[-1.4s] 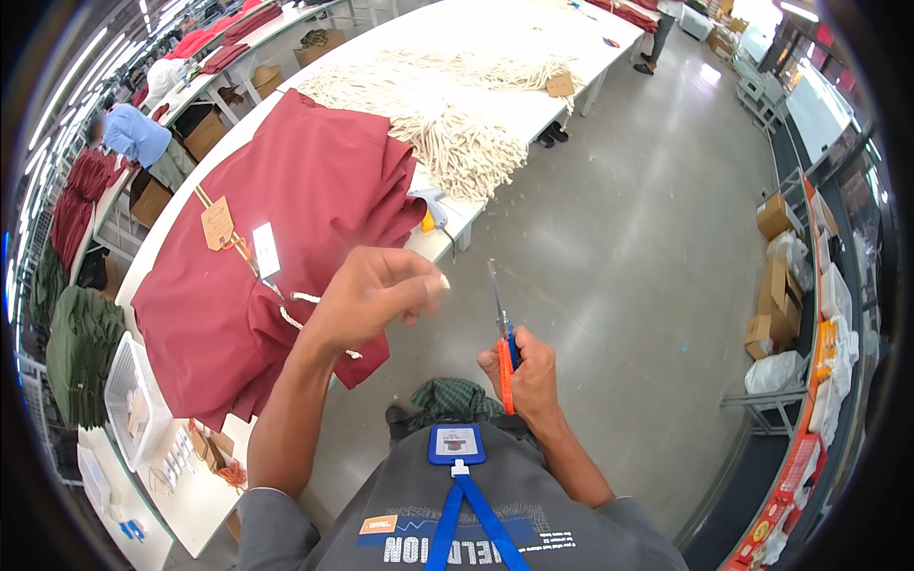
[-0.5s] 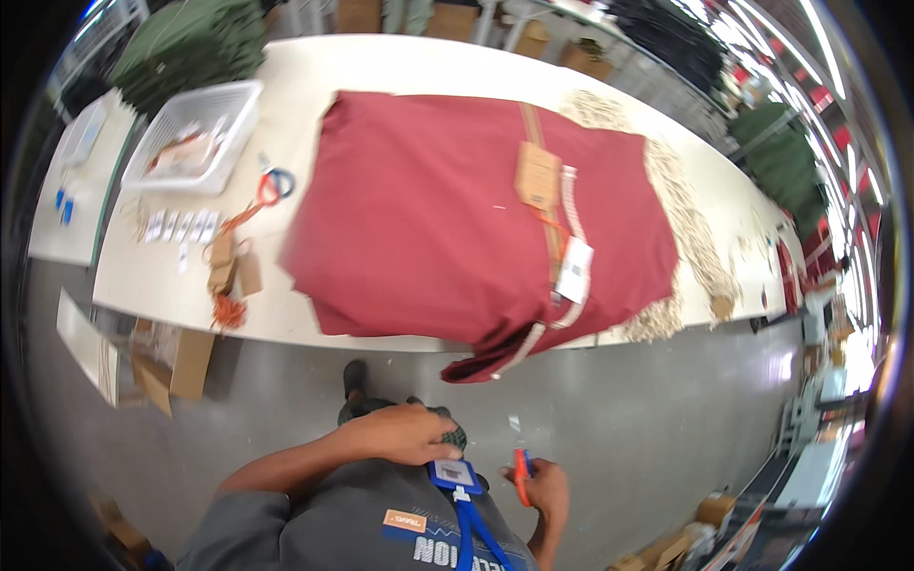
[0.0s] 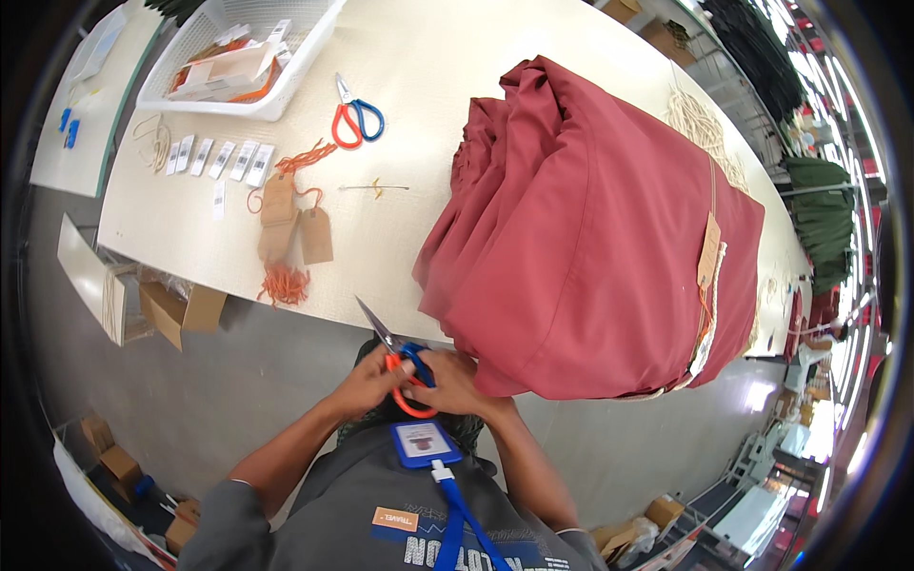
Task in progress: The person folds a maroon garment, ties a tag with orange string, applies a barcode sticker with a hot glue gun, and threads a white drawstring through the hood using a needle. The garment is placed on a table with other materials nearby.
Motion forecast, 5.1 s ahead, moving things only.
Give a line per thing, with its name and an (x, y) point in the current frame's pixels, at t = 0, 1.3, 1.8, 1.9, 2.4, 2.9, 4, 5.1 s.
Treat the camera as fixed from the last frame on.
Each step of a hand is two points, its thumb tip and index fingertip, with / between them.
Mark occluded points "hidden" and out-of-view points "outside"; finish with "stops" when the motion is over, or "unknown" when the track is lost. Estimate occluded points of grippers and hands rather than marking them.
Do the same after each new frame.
maroon hooded garment: (614, 250) (614, 250) (600, 245) (599, 243) (593, 252) (597, 257) (641, 259) (654, 233)
white drawstring: (695, 368) (695, 368) (679, 319) (679, 321) (685, 322) (639, 260) (608, 257) hidden
left hand: (410, 367)/(414, 357) (624, 413)/(632, 406) (581, 403)/(586, 381) (578, 394)/(578, 378) (585, 383)/(582, 386) (571, 437)/(563, 444) (539, 370)/(529, 336) (806, 248)/(793, 267)
right hand: (409, 388)/(421, 366) (736, 320)/(739, 313) (712, 298)/(710, 288) (706, 304)/(710, 295) (730, 277)/(727, 267) (689, 200)/(685, 191) (726, 341)/(713, 338) (878, 291)/(871, 308)

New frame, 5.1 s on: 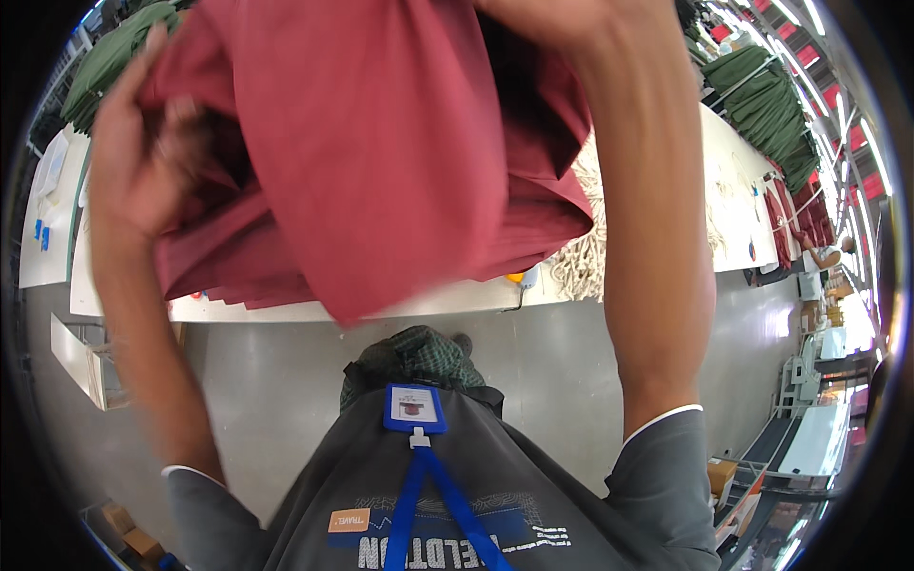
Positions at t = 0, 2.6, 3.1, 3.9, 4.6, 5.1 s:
maroon hooded garment: (364, 143) (706, 214) (777, 242) (728, 211) (721, 222) (715, 217)
white drawstring: hidden (721, 102) (726, 171) (724, 210) stops
small bunch of white cords: hidden (814, 234) (814, 234) (711, 201) (738, 169) (729, 216)
left hand: (169, 45)/(205, 48) (643, 28)/(633, 26) (759, 166)/(757, 165) (699, 222)/(692, 208) (755, 155)/(739, 134) unknown
right hand: outside (812, 278)/(805, 264) (822, 317)/(819, 312) (736, 265)/(732, 266) (723, 280)/(718, 281) (720, 278)/(717, 282)

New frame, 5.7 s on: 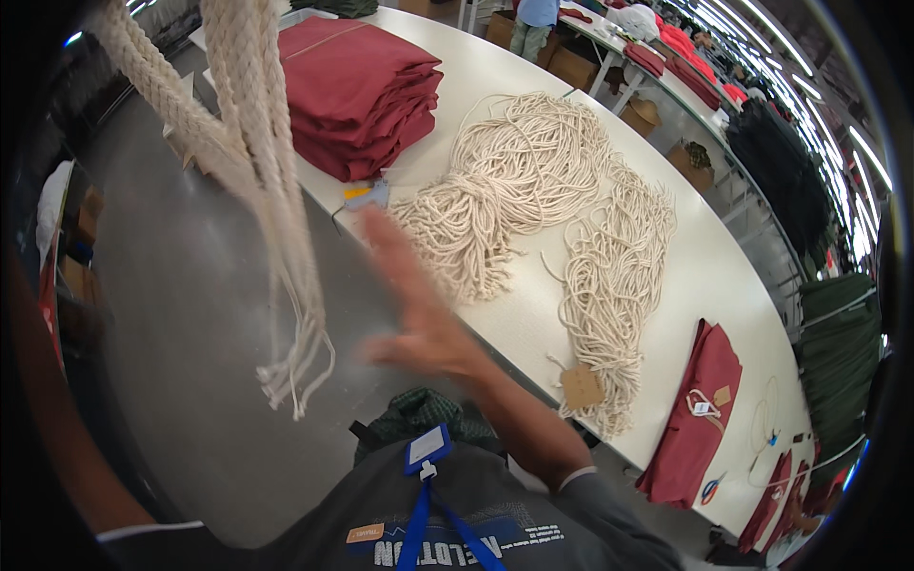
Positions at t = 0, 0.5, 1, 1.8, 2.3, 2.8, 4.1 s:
small bunch of white cords: (257, 171) (242, 158) (513, 72) (424, 165) (423, 181) (418, 193) hidden
left hand: (160, 319)/(152, 283) (257, 231)/(247, 205) outside (272, 125)/(290, 113) (342, 215)/(360, 193) (340, 225)/(354, 201) (265, 96)/(268, 81)
right hand: (372, 361)/(391, 239) (420, 268)/(420, 261) (470, 297)/(466, 308) (372, 218)/(370, 226) (369, 225)/(370, 237) (358, 256)/(378, 265) (294, 67)/(293, 60)

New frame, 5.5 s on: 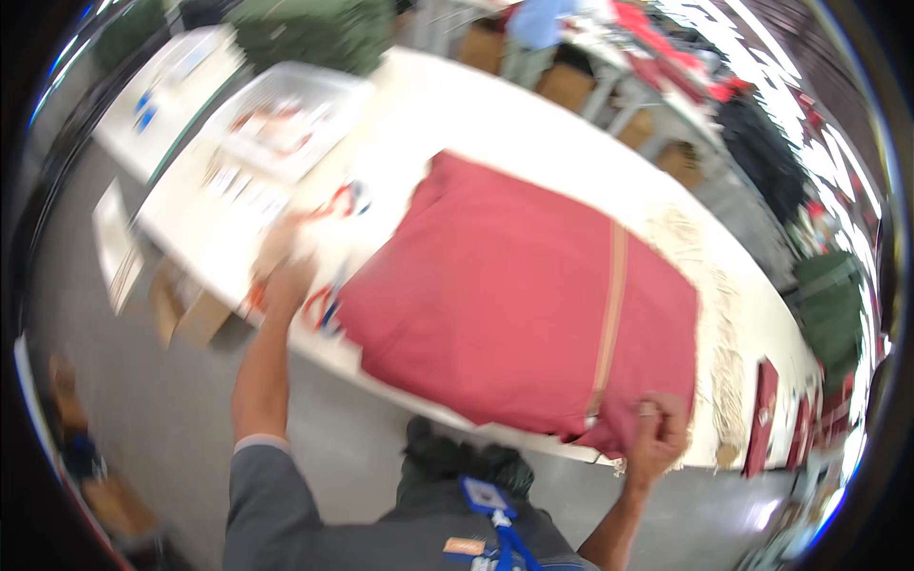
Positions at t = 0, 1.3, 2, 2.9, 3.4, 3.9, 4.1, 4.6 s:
brown tag with orange string: (276, 250) (620, 358) (602, 289) (605, 307) (601, 312) stops
left hand: (301, 275)/(298, 272) (571, 369)/(644, 305) (576, 383)/(592, 360) (569, 427)/(575, 409) (569, 419)/(574, 404) (570, 422)/(575, 393) stops
right hand: (646, 408)/(648, 403) (636, 376)/(632, 340) (632, 376)/(620, 358) (603, 403)/(599, 396) (591, 408)/(590, 402) (591, 410)/(590, 406) (592, 413)/(591, 409) (590, 417)/(587, 399)

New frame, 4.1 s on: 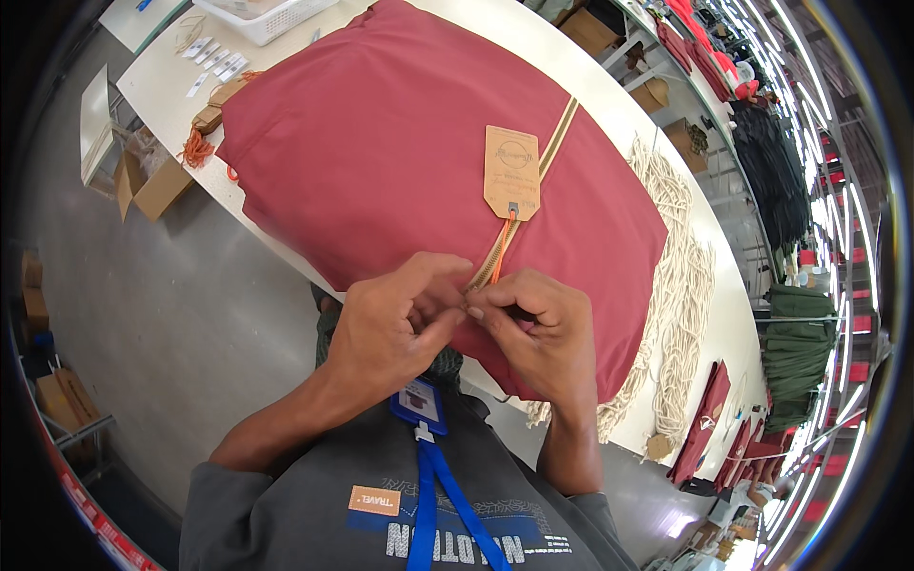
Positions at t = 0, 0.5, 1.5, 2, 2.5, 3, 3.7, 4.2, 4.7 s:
brown tag with orange string: (511, 173) (510, 174) (480, 227) (489, 237) (466, 322) (442, 328) (441, 325) (473, 283) (457, 316)
left hand: (451, 312)/(461, 268) (451, 318)/(460, 261) (410, 361)/(411, 350) (382, 376)/(391, 368) (361, 350)/(368, 356) (360, 346)/(364, 366) (365, 359)/(352, 362) (371, 366)/(367, 358) (362, 357)/(356, 353)
right hand: (481, 310)/(478, 302) (476, 315)/(473, 282) (495, 243)/(511, 229) (512, 261)/(515, 257) (494, 312)/(491, 306) (483, 311)/(474, 305) (481, 310)/(474, 304) (501, 295)/(497, 287) (491, 304)/(485, 303)

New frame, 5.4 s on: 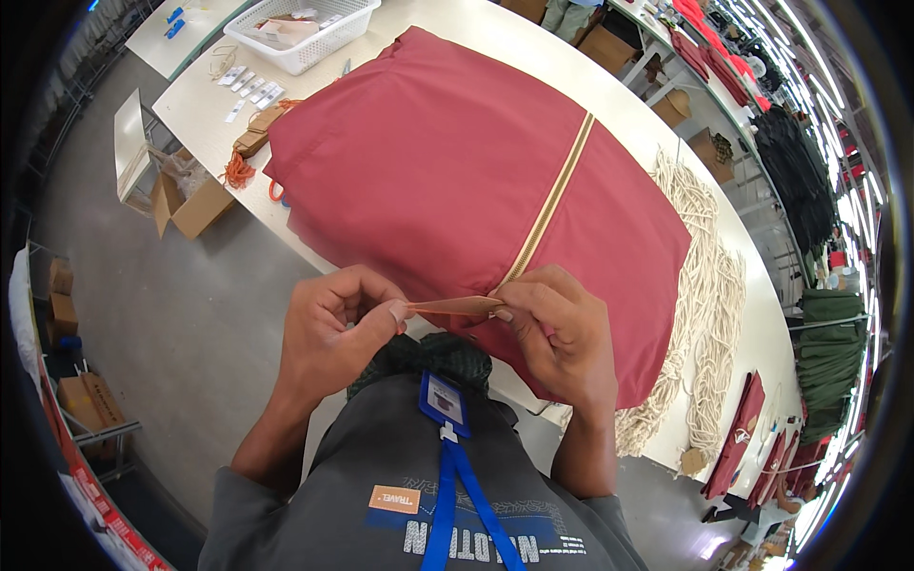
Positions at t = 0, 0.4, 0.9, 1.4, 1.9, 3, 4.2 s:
brown tag with orange string: (457, 305) (447, 302) (450, 311) (409, 363) (433, 404) (530, 163) (530, 163)
maroon hooded garment: (476, 207) (476, 207) (476, 207) (476, 207) (476, 207) (506, 223) (526, 215)
left hand: (394, 303)/(397, 309) (388, 284)/(388, 300) (439, 296)/(436, 295) (386, 370)/(397, 353) (409, 406)/(440, 397) (439, 284)/(452, 288) (481, 260)/(494, 256)
right hand: (512, 306)/(501, 297) (505, 315)/(495, 298) (485, 320)/(468, 303) (539, 299)/(537, 283) (553, 346)/(552, 337) (513, 348)/(517, 344) (506, 305)/(511, 313)

